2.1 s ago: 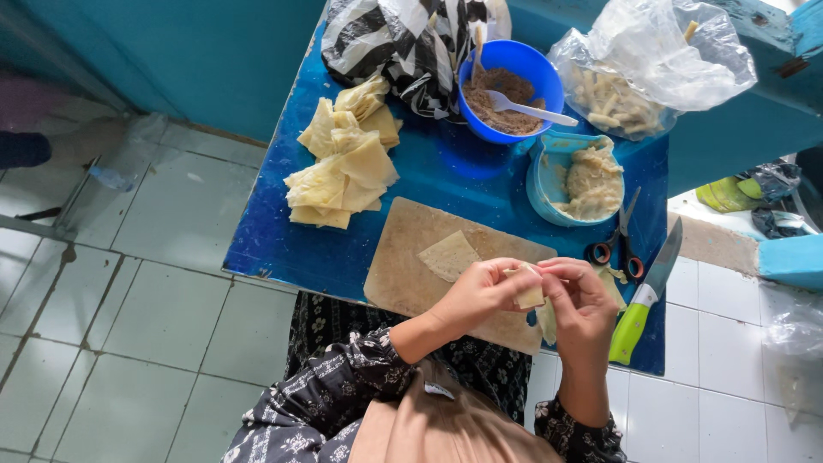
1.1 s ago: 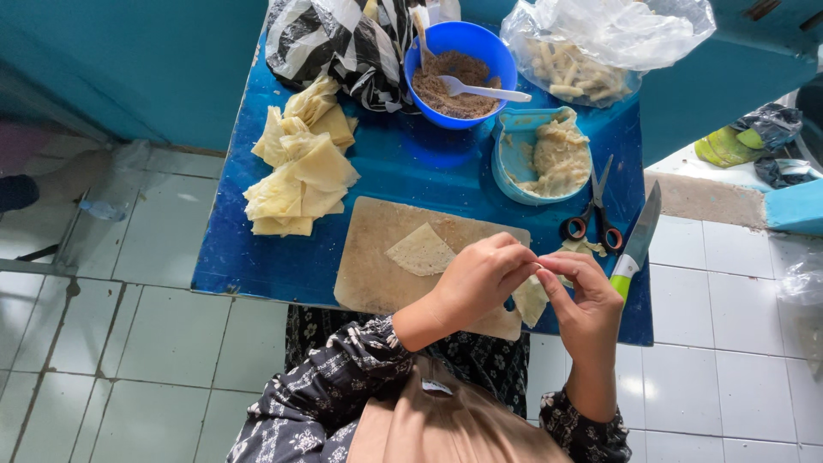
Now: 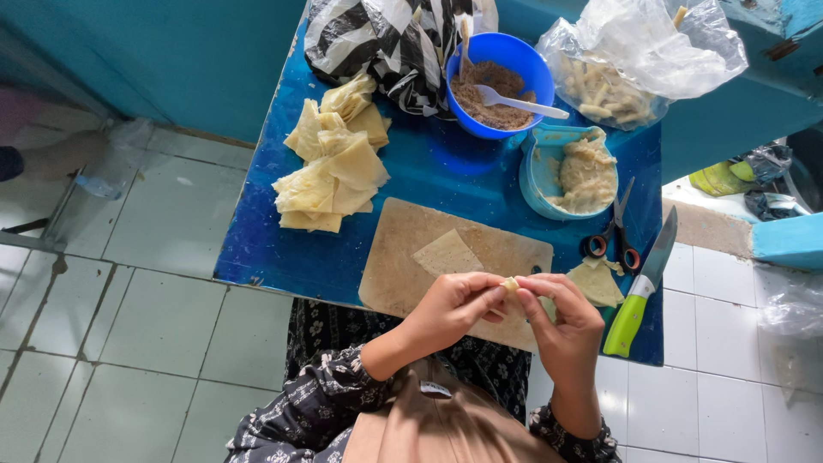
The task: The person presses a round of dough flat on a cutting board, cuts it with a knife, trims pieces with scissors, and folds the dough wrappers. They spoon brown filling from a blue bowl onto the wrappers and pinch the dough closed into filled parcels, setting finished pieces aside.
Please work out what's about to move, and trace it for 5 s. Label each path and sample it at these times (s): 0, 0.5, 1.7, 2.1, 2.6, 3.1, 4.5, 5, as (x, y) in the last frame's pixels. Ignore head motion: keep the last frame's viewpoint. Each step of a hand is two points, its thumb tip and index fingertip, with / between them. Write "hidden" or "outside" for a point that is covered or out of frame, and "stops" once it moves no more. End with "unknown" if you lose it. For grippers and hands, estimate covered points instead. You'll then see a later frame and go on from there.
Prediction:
small dough wrapper piece: (511, 287) (503, 282) (496, 302) (459, 286) (443, 263) stops
left hand: (501, 293)/(516, 290) (494, 292)/(504, 287) (480, 308)/(495, 304) (442, 287)/(445, 276) (437, 246)/(437, 225) (423, 238)/(422, 228) (424, 246)/(423, 236) (428, 244)/(421, 233)
right hand: (519, 294)/(524, 280) (511, 295)/(516, 285) (483, 336)/(490, 324) (471, 287)/(467, 282) (452, 265)/(466, 278) (553, 217)/(552, 195) (481, 252)/(434, 217) (546, 238)/(524, 203)

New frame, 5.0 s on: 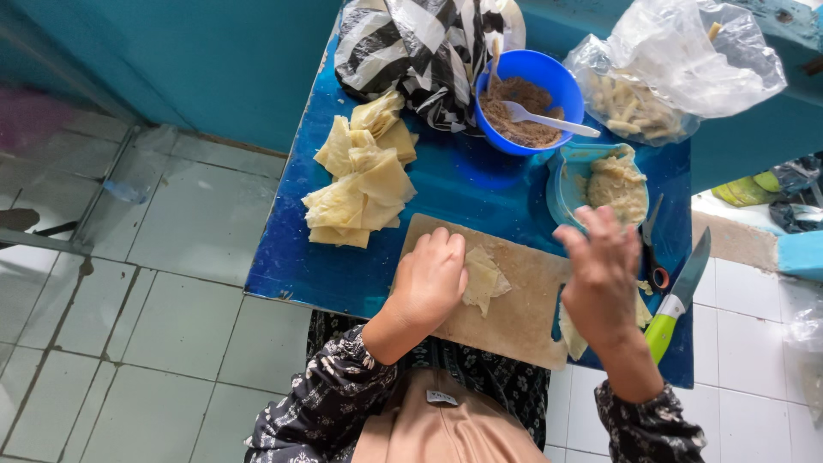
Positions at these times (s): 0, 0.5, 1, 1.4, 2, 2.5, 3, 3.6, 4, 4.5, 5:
white plastic spoon: (549, 121) (549, 121) (539, 103) (551, 103) (573, 118) (534, 281) (527, 295) (527, 295) (566, 226) (537, 126) (536, 122)
left hand: (461, 267)/(455, 257) (452, 271)/(455, 261) (457, 262)/(446, 257) (460, 264)/(449, 261) (461, 265)/(452, 262) (460, 269)/(450, 269) (465, 274)/(459, 272) (464, 275)/(458, 274) (464, 277)/(464, 275) (466, 279)/(457, 274) (466, 276)/(462, 269)
right hand: (581, 264)/(560, 229) (588, 232)/(594, 215) (562, 91)/(559, 90) (584, 96)/(572, 96) (614, 112)/(600, 112) (571, 286)/(558, 279) (553, 311)/(545, 297) (560, 313)/(552, 300) (631, 240)/(602, 235) (568, 122)/(581, 116) (495, 276)/(504, 277)

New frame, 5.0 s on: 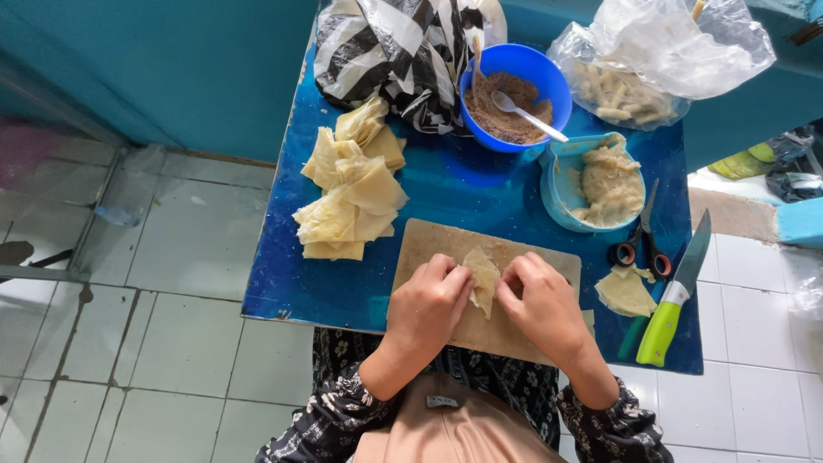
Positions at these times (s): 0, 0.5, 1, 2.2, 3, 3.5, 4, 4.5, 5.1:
triangular dough wrapper: (482, 273) (477, 275) (479, 274) (483, 272) (486, 276) (488, 271) (485, 261) (484, 257) (507, 219)
left hand: (471, 283)/(466, 276) (469, 285)/(468, 269) (465, 300)/(472, 284) (468, 301)/(467, 290) (463, 278)/(463, 274) (480, 279)/(485, 259) (463, 277)/(471, 263) (467, 268)/(477, 232) (452, 251)/(430, 206)
right hand: (501, 280)/(509, 280) (493, 280)/(496, 265) (491, 302)/(490, 286) (491, 288)/(494, 283) (489, 291)/(490, 275) (490, 283)/(486, 267) (490, 275)/(488, 264) (501, 275)/(491, 244) (510, 226)/(510, 218)

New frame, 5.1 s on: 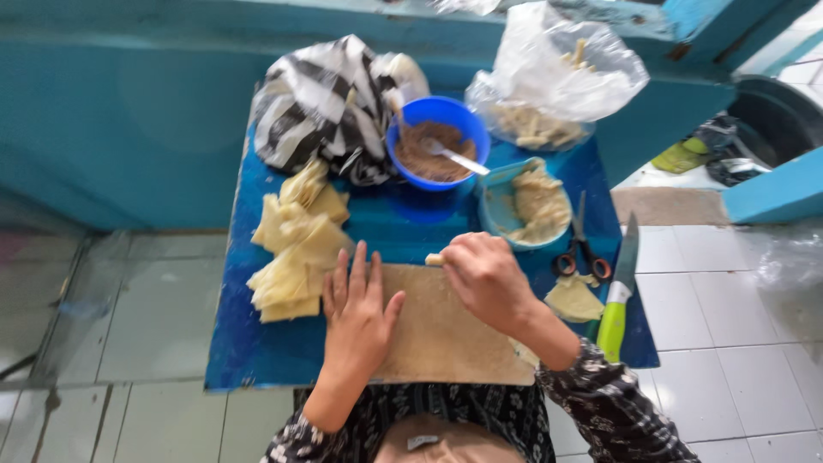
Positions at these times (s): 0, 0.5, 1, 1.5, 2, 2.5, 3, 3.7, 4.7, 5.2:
triangular dough wrapper: hidden hidden hidden hidden (436, 260) (480, 286) (425, 325) (409, 295) stops
pale dough wrapper: hidden hidden hidden (345, 233) (392, 282) (402, 308) (397, 339) (363, 328) stops
left hand: (402, 295)/(374, 256) (408, 287)/(391, 259) (375, 295)/(365, 302) (323, 281)/(308, 252) (363, 285)/(375, 266) (377, 304)/(384, 294) (403, 321)/(411, 312) (367, 293)/(361, 284) (381, 320)/(371, 295) (345, 317)/(374, 287)
right hand: (447, 264)/(445, 256) (640, 19)/(647, 1) (326, 268)/(321, 245) (362, 219)/(360, 213) (451, 261)/(440, 251) (499, 274)/(482, 267) (438, 340)/(432, 317) (418, 305)/(427, 280) (407, 312)/(409, 295) (388, 339)/(389, 322)

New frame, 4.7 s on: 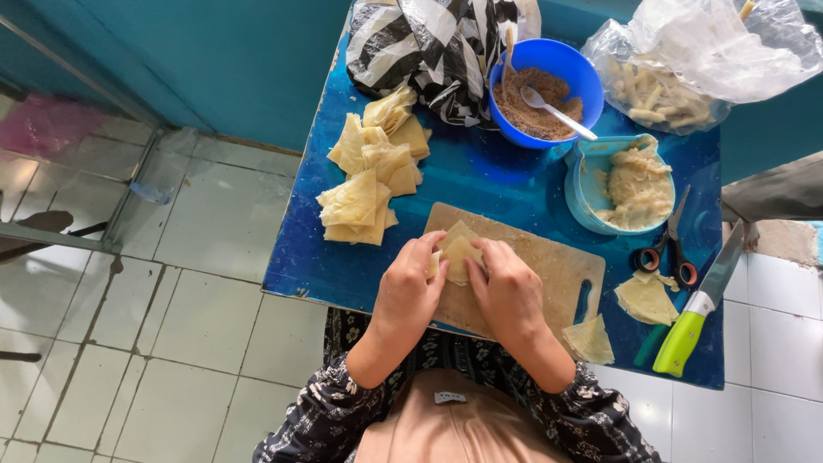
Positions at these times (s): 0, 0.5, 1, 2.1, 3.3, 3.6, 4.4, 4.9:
triangular dough wrapper: hidden hidden hidden hidden hidden hidden (498, 378) (462, 359)
pale dough wrapper: (432, 266) (432, 266) (448, 282) (494, 308) (493, 379) (494, 387) (457, 396) (451, 380)
left hand: (445, 260)/(440, 233) (413, 247)/(446, 225) (429, 254)/(459, 237) (468, 288)/(508, 265) (483, 366)/(487, 361) (484, 392)/(483, 379) (442, 373)/(468, 364) (454, 360)/(466, 351)
right hand: (470, 260)/(476, 243) (452, 280)/(457, 263) (495, 262)/(490, 250) (499, 337)/(504, 321) (493, 390)/(500, 380) (499, 399)/(503, 384) (495, 405)/(503, 401) (479, 368)/(476, 359)

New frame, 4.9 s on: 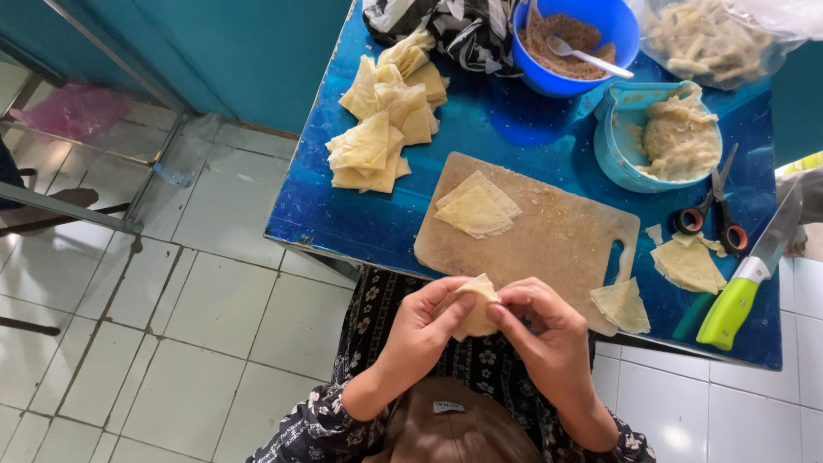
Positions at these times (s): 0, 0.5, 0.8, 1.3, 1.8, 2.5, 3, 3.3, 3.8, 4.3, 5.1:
triangular dough wrapper: (621, 306) (621, 306) (621, 306) (621, 306) (621, 306) (621, 306) (621, 306) (621, 306) (564, 319) (501, 303) (474, 227)
triangular dough wrapper: (477, 306) (479, 225) (472, 226) stops
pale dough wrapper: (463, 318) (458, 288) (455, 270) (449, 237) (482, 260) (509, 281) (689, 265) (682, 261) (682, 261) (682, 261) hidden
left hand: (468, 297)/(482, 291) (470, 219)/(457, 220) (464, 220)/(446, 206) (432, 225)/(451, 201) (472, 277)/(464, 236) (491, 288)/(493, 273) (556, 276)/(558, 264) (565, 274)/(568, 263) (552, 303)/(573, 299) (492, 303)/(498, 276) (464, 221)/(461, 209)
right hand: (496, 307)/(493, 297) (495, 218)/(499, 213) (490, 219)/(495, 216) (457, 255)/(464, 239) (494, 258)/(498, 238) (525, 286)/(532, 278) (702, 274)/(709, 272) (651, 294)/(671, 266) (606, 327)/(613, 314) (528, 300)/(525, 291) (654, 178)/(667, 138)

